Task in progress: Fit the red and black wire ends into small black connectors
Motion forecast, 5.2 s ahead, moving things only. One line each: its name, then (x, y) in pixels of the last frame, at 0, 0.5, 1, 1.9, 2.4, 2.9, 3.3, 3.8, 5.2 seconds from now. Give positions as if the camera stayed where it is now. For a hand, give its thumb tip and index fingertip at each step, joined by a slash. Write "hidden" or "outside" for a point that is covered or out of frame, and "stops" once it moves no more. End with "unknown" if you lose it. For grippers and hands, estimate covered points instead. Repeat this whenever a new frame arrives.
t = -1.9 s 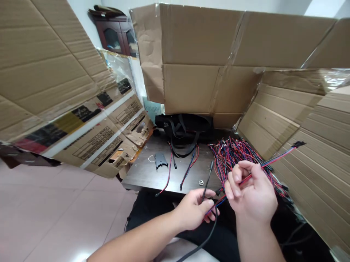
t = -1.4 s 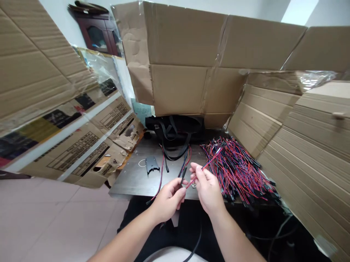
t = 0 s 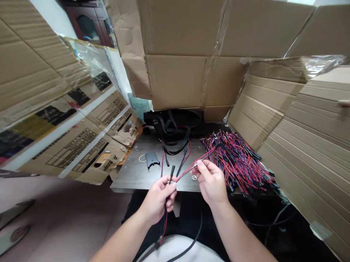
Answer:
red, blue and black wire harness with black connectors: (176, 180) (179, 171) (178, 172) (176, 167) (175, 184) (177, 186) (175, 186) (175, 190) (181, 189)
left hand: (179, 182)/(176, 182) (184, 173)/(177, 159) (180, 173)/(178, 174) (181, 162)/(176, 162) (183, 165)/(180, 160) (180, 179)/(185, 172) (180, 176)/(179, 174) (180, 180)/(176, 172) (182, 179)/(181, 178)
right hand: (198, 161)/(198, 163) (182, 164)/(182, 168) (181, 169)/(181, 172) (173, 172)/(174, 174) (177, 173)/(177, 173) (180, 174)/(180, 175) (179, 177)/(180, 177) (178, 181)/(177, 180) (181, 171)/(189, 160)

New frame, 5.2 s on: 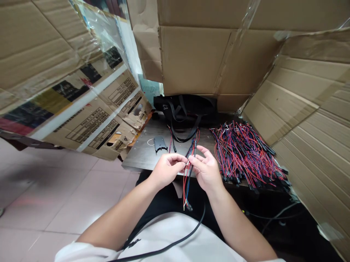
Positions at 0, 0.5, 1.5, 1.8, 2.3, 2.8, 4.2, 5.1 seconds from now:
red, blue and black wire harness with black connectors: (188, 173) (189, 175) (192, 172) (200, 172) (201, 166) (213, 151) (208, 164) (201, 167)
left hand: (189, 164)/(188, 163) (189, 164)/(182, 164) (190, 163)/(186, 157) (188, 171)/(194, 165) (193, 173)/(201, 175) (210, 154)/(216, 154) (211, 165)/(213, 167) (202, 165)/(202, 178)
right hand: (190, 156)/(197, 147) (190, 156)/(200, 146) (192, 156)/(197, 146) (196, 150)/(204, 142) (193, 145)/(201, 144) (200, 138)/(199, 141) (215, 158)/(219, 164) (205, 163)/(206, 169)

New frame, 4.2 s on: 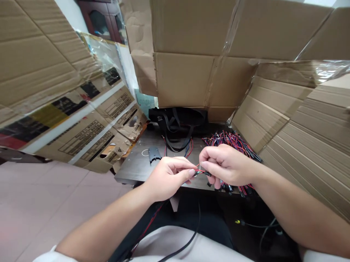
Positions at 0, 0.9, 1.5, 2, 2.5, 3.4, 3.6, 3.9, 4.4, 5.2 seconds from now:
red, blue and black wire harness with black connectors: (197, 172) (191, 175) (188, 182) (181, 170) (159, 196) (183, 182) (184, 182) (180, 186) stops
left hand: (200, 173)/(202, 175) (192, 174)/(193, 186) (183, 178)/(183, 190) (178, 183)/(172, 188) (170, 160)/(169, 167) (168, 167)/(176, 159) (168, 167)/(174, 165) (168, 167)/(172, 168) (168, 170)/(172, 167) (166, 174)/(166, 162)
right hand: (203, 167)/(206, 172) (195, 171)/(196, 177) (194, 177)/(195, 184) (184, 176)/(192, 167) (175, 157)/(176, 153) (174, 163)/(179, 148) (174, 164)/(178, 146) (173, 166)/(180, 145) (174, 167)/(182, 147) (173, 172)/(180, 149)

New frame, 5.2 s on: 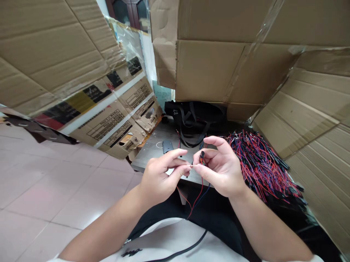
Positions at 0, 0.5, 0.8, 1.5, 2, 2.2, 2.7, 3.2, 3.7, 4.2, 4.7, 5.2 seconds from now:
red, blue and black wire harness with black connectors: (202, 183) (202, 186) (202, 189) (202, 189) (197, 184) (196, 183) (195, 182) (198, 177) (278, 134) (234, 152) hidden hidden
red, blue and black wire harness with black connectors: (189, 170) (189, 170) (189, 170) (189, 170) (189, 170) (189, 170) (189, 170) (189, 170) (189, 170) (189, 170) (196, 149) (204, 151)
left hand: (187, 167)/(188, 155) (188, 168)/(188, 155) (191, 171)/(188, 157) (191, 171)/(189, 158) (187, 169)/(188, 171) (187, 167)/(189, 171) (187, 167)/(191, 168) (192, 167)/(198, 166) (186, 163)/(190, 160) (184, 163)/(187, 163) (189, 170)/(191, 172) (182, 178)/(184, 173)
right hand: (196, 166)/(204, 143) (195, 169)/(202, 146) (197, 171)/(203, 148) (195, 171)/(199, 148) (194, 166)/(197, 145) (196, 165)/(198, 145) (193, 167)/(195, 148) (201, 166)/(202, 163) (273, 108)/(276, 108) (225, 134)/(228, 132) (201, 159)/(193, 158) (197, 173)/(198, 173)

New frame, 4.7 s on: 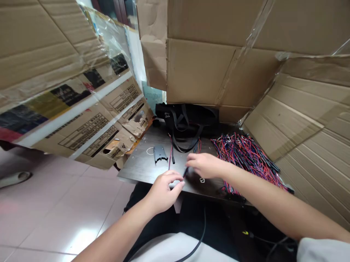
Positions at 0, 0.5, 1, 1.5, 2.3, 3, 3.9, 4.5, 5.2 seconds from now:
red, blue and black wire harness with black connectors: (190, 164) (199, 165) (214, 201) hidden hidden (201, 205) (199, 201) (184, 207) hidden
left hand: (182, 182)/(185, 184) (175, 190)/(177, 183) (189, 162)/(194, 169) (176, 180)/(187, 176) (162, 188)/(178, 188) (164, 194)/(171, 200) (165, 190)/(167, 193) (170, 185)/(175, 186) (148, 181)/(166, 150)
right hand: (195, 166)/(187, 166) (191, 182)/(193, 182) (204, 207)/(198, 198) (218, 164)/(214, 155) (217, 169)/(214, 169) (219, 195)/(217, 192) (212, 177)/(215, 183) (196, 179)/(196, 185) (184, 179)/(187, 185)

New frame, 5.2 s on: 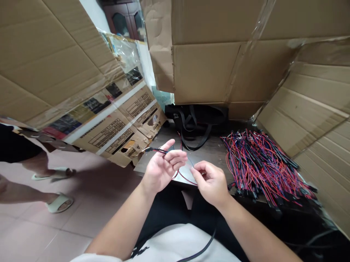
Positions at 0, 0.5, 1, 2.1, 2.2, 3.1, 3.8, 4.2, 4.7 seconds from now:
red, blue and black wire harness with black connectors: (174, 160) (177, 151) (176, 168) (182, 160) (183, 161) (186, 161) (191, 164) (196, 153) (195, 164)
left hand: (158, 166)/(173, 144) (160, 141)/(164, 159) (174, 162)/(174, 167) (195, 164)/(192, 162) (193, 165)/(192, 163) (192, 165)/(189, 165) (197, 174)/(195, 173) (188, 164)/(199, 152) (194, 147)/(191, 140)
right hand: (191, 169)/(194, 176) (198, 165)/(200, 172) (196, 168)/(198, 171) (197, 164)/(194, 172) (195, 165)/(195, 173) (193, 167)/(190, 170) (192, 157)/(189, 158) (196, 134)/(202, 134) (190, 146)/(194, 140)

